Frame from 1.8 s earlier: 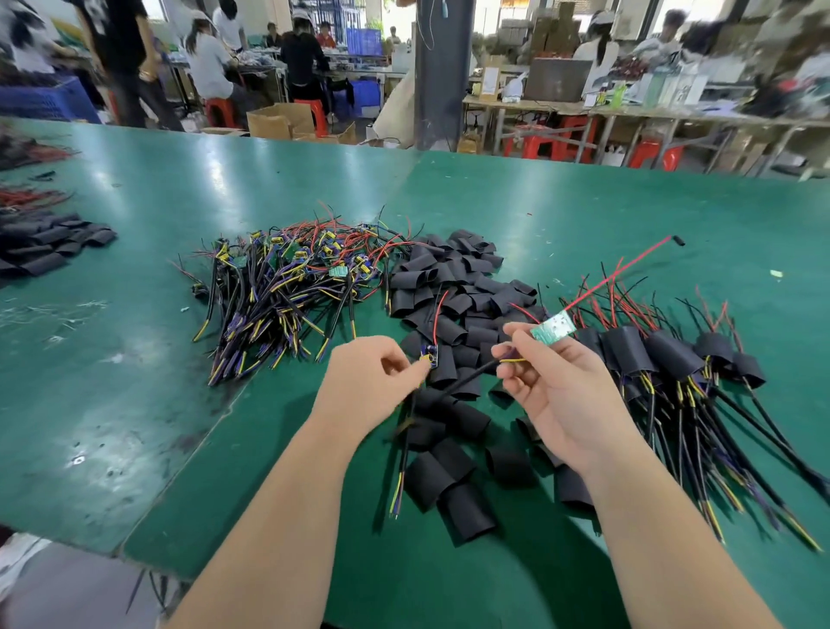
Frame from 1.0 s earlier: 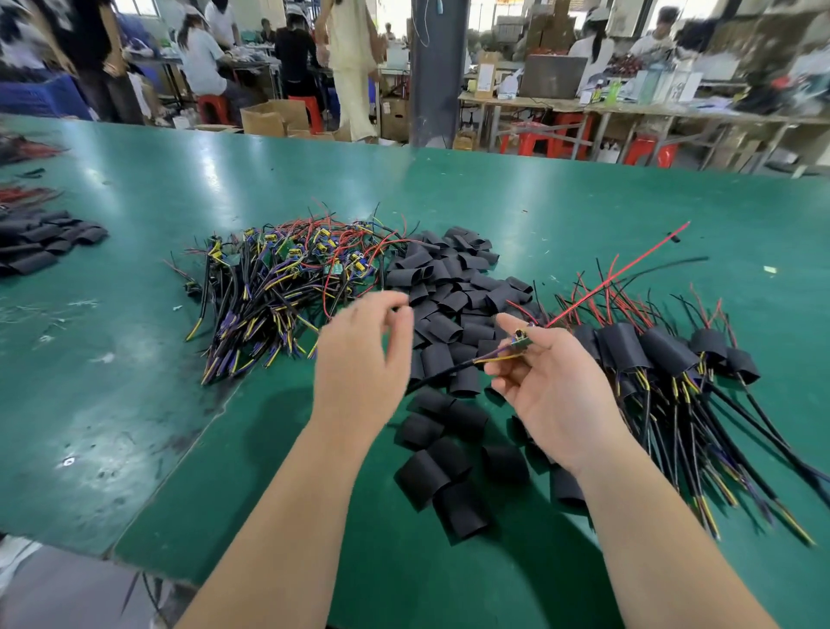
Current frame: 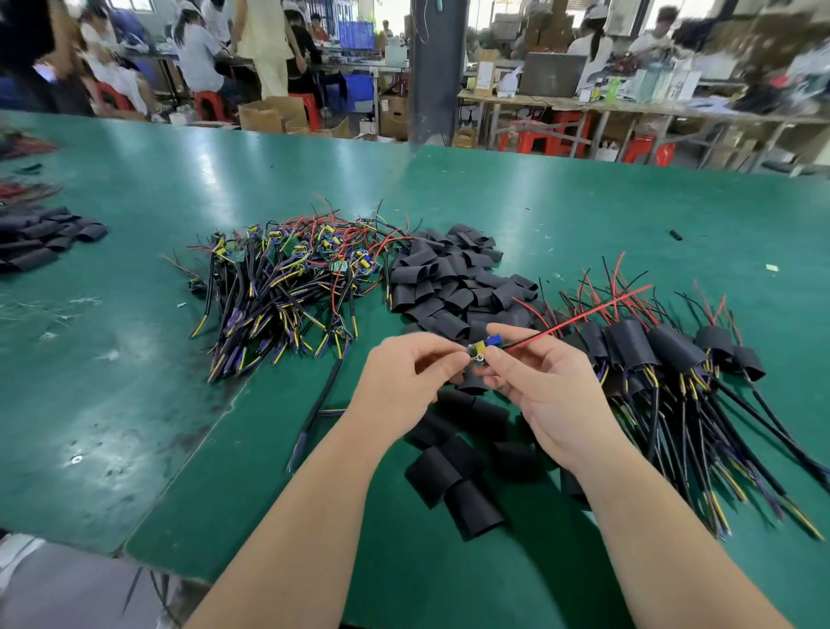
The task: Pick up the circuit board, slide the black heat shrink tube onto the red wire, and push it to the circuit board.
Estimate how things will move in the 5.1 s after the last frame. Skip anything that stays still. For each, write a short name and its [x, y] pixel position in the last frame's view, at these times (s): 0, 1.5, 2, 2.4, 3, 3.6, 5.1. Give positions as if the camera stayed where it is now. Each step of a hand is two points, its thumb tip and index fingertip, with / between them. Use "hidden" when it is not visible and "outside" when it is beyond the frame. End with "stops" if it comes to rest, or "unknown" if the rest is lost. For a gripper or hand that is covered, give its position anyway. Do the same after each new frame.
circuit board with wires: [484, 348] [425, 309] [451, 329] [454, 334] [459, 341] [477, 342] [642, 288]
black heat shrink tube: hidden [482, 383] [607, 306] [615, 309] [571, 308] [520, 327] [641, 283]
left hand: [462, 355]/[468, 360] [398, 321]/[411, 337] [416, 336]/[428, 356] [415, 338]/[431, 357] [427, 339]/[440, 361] [445, 342]/[461, 367] [360, 346]/[354, 321]
right hand: [486, 353]/[487, 328] [473, 400]/[470, 373] [632, 298]/[625, 288] [636, 299]/[617, 303] [596, 302]/[597, 281] [533, 330]/[527, 311] [646, 285]/[662, 287]

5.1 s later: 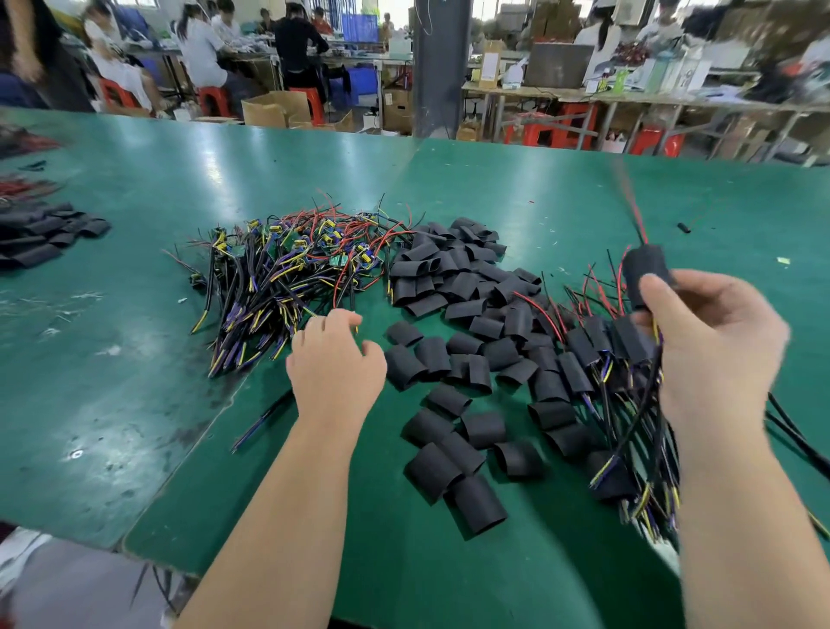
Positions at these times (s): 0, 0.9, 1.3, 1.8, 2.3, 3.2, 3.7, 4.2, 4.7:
circuit board with wires: [647, 280] [653, 329] stops
circuit board with wires: [340, 320] [476, 333] [487, 353] [465, 349] [429, 319] [444, 335] [457, 342] [464, 352] [472, 340]
black heat shrink tube: [646, 275] [653, 327] stops
black heat shrink tube: hidden hidden hidden hidden hidden [613, 289] [527, 318] [501, 338] [494, 335]
left hand: [360, 340]/[354, 315] [440, 353]/[453, 339] [463, 371]/[466, 338] [445, 346]/[449, 360] [410, 320]/[411, 338] [418, 328]/[426, 348] [432, 337]/[440, 352] [442, 345]/[451, 360] [450, 341]/[456, 347]
right hand: [651, 277]/[668, 279] [499, 327]/[488, 332] [497, 331]/[503, 336] [479, 348]/[486, 338] [449, 321]/[460, 304] [636, 287]/[602, 282] [524, 329]/[521, 310] [499, 351]/[503, 319] [496, 339]/[489, 332]

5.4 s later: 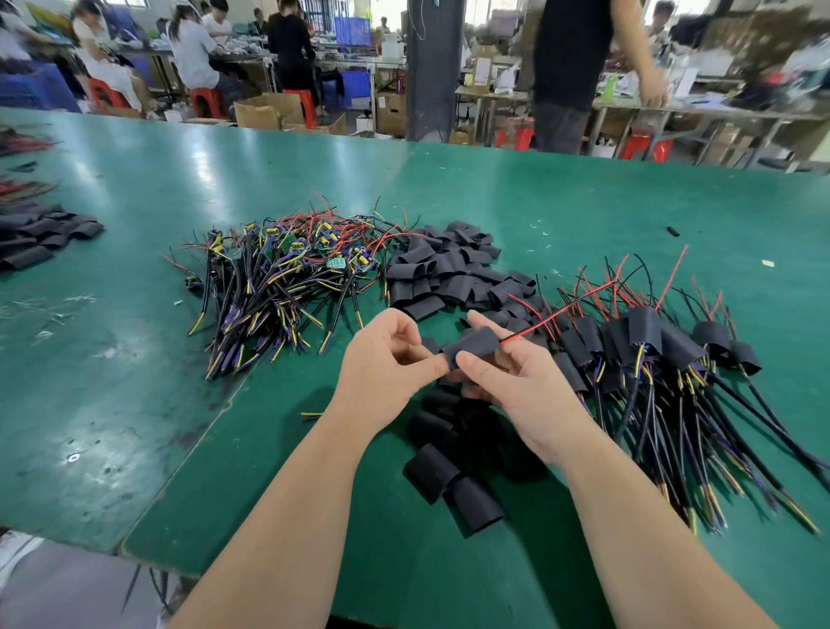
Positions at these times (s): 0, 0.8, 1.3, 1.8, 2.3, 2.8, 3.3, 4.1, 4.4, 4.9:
circuit board with wires: [469, 349] [645, 315] hidden hidden hidden hidden hidden hidden hidden hidden
circuit board with wires: hidden hidden hidden hidden hidden hidden hidden hidden [328, 261] [516, 329]
black heat shrink tube: [471, 348] [645, 313] hidden hidden hidden hidden hidden hidden hidden hidden
bunch of wired circuit boards: hidden hidden hidden hidden hidden hidden [257, 322] [335, 334] [319, 366] [319, 366]
left hand: [451, 361]/[419, 348] [344, 346]/[338, 316] [324, 311]/[312, 302] [293, 314]/[284, 310] [323, 344]/[316, 323] [271, 224]/[263, 293] [286, 321]/[246, 327] [377, 381]/[293, 351] [313, 277]/[303, 304] [464, 354]/[472, 355]
right hand: [456, 359]/[467, 310] [630, 319]/[637, 297] [616, 329]/[620, 301] [590, 332]/[588, 312] [583, 330]/[579, 312] [578, 330]/[572, 313] [567, 334]/[559, 316] [560, 334]/[555, 313] [562, 333]/[552, 315] [540, 303]/[544, 317]

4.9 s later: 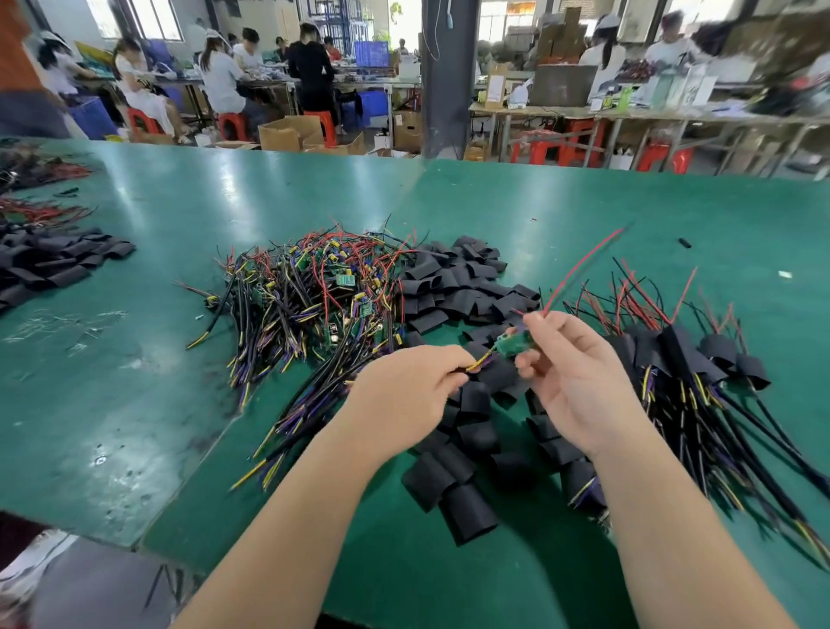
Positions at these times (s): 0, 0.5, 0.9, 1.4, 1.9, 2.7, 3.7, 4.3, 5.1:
circuit board with wires: [511, 342] [492, 355] [469, 368] [476, 340] [403, 328] [437, 337] [447, 348] [447, 350] [477, 355]
black heat shrink tube: hidden hidden hidden hidden [483, 338] [611, 314] [605, 329] [601, 322] [519, 335]
left hand: [461, 366]/[470, 367] [471, 357]/[465, 398] [448, 375]/[449, 396] [453, 353]/[454, 365] [387, 343]/[397, 366] [412, 350]/[418, 371] [418, 358]/[420, 379] [419, 355]/[423, 378] [454, 368]/[465, 394]
right hand: [533, 317]/[538, 330] [509, 338]/[508, 333] [497, 353]/[495, 350] [502, 326]/[489, 318] [483, 353]/[470, 326] [635, 303]/[635, 302] [627, 309]/[596, 321] [627, 307]/[598, 321] [527, 331]/[520, 311]

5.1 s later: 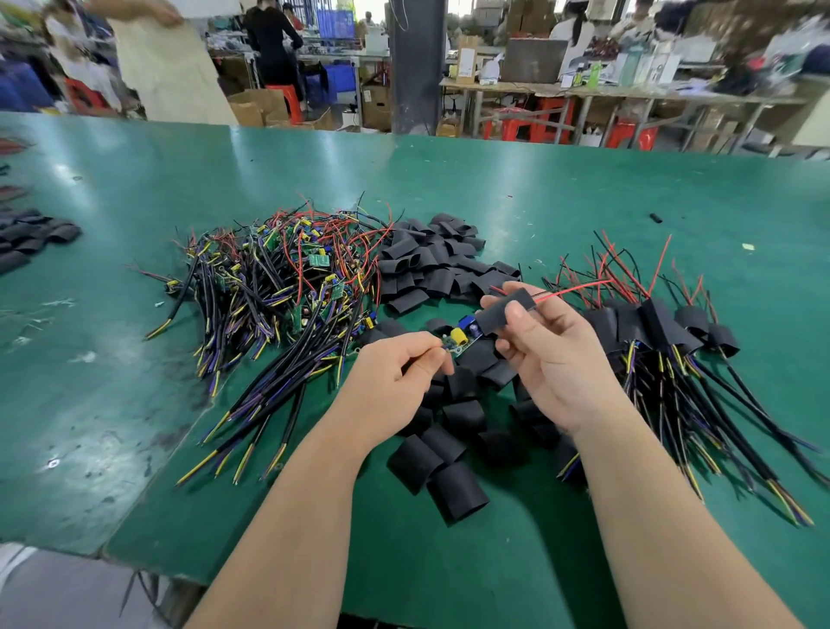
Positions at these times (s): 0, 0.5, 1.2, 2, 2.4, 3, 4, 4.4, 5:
circuit board with wires: hidden hidden hidden hidden hidden hidden [355, 292] [385, 323] [504, 292]
black heat shrink tube: [504, 311] [487, 332] [470, 335] hidden hidden hidden hidden hidden hidden
bunch of wired circuit boards: [296, 363] [296, 363] [296, 363] [296, 363] [296, 363] [290, 369] [277, 375] [289, 375] [290, 379]
left hand: [438, 348]/[450, 374] [435, 359]/[441, 382] [452, 353]/[441, 367] [398, 337]/[401, 352] [397, 338]/[401, 354] [343, 352]/[326, 322] [319, 307]/[330, 305] [328, 319]/[335, 329] [395, 319]/[403, 318]
right hand: [513, 307]/[504, 287] [477, 323]/[489, 315] [463, 338]/[470, 295] [540, 361]/[561, 315] [592, 353]/[597, 314] [545, 338]/[550, 307] [512, 345]/[503, 356] [456, 367]/[442, 369] [452, 362]/[436, 327]

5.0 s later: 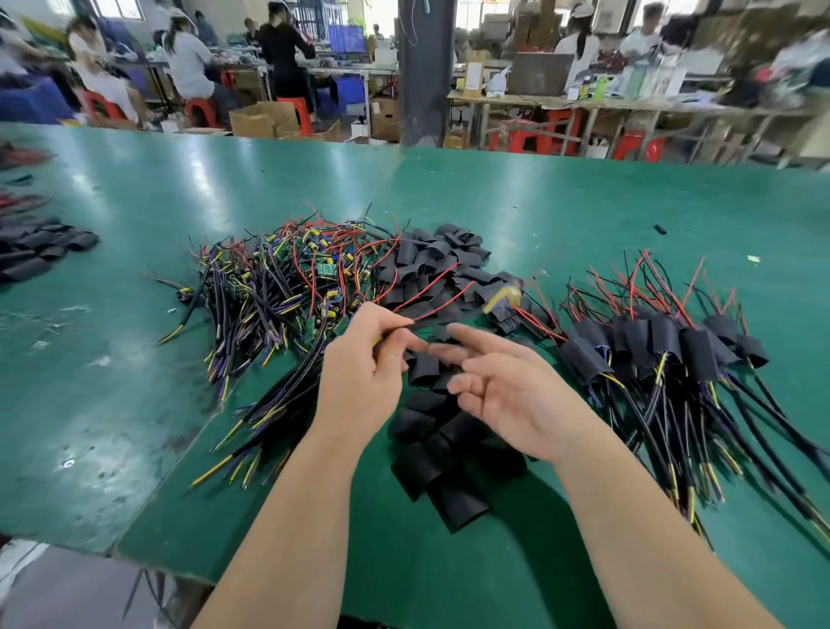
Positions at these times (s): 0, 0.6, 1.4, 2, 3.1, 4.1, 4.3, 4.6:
circuit board with wires: [506, 301] [520, 310] [479, 340] [436, 321] [412, 313] [438, 335] [441, 337] [452, 339]
black heat shrink tube: hidden hidden hidden hidden [479, 342] [599, 292] [584, 293] [499, 324]
left hand: [399, 327]/[408, 326] [377, 312]/[393, 314] [435, 352]/[461, 320] [401, 324]/[413, 336] [378, 318]/[397, 333] [401, 337]/[418, 347] [405, 339]/[420, 350] [419, 336]/[432, 355]
right hand: [455, 369]/[440, 334] [473, 367]/[464, 340] [488, 330]/[481, 312] [472, 326]/[453, 326] [467, 356]/[500, 368] [623, 279]/[616, 297] [597, 280]/[599, 281] [486, 331]/[502, 305]

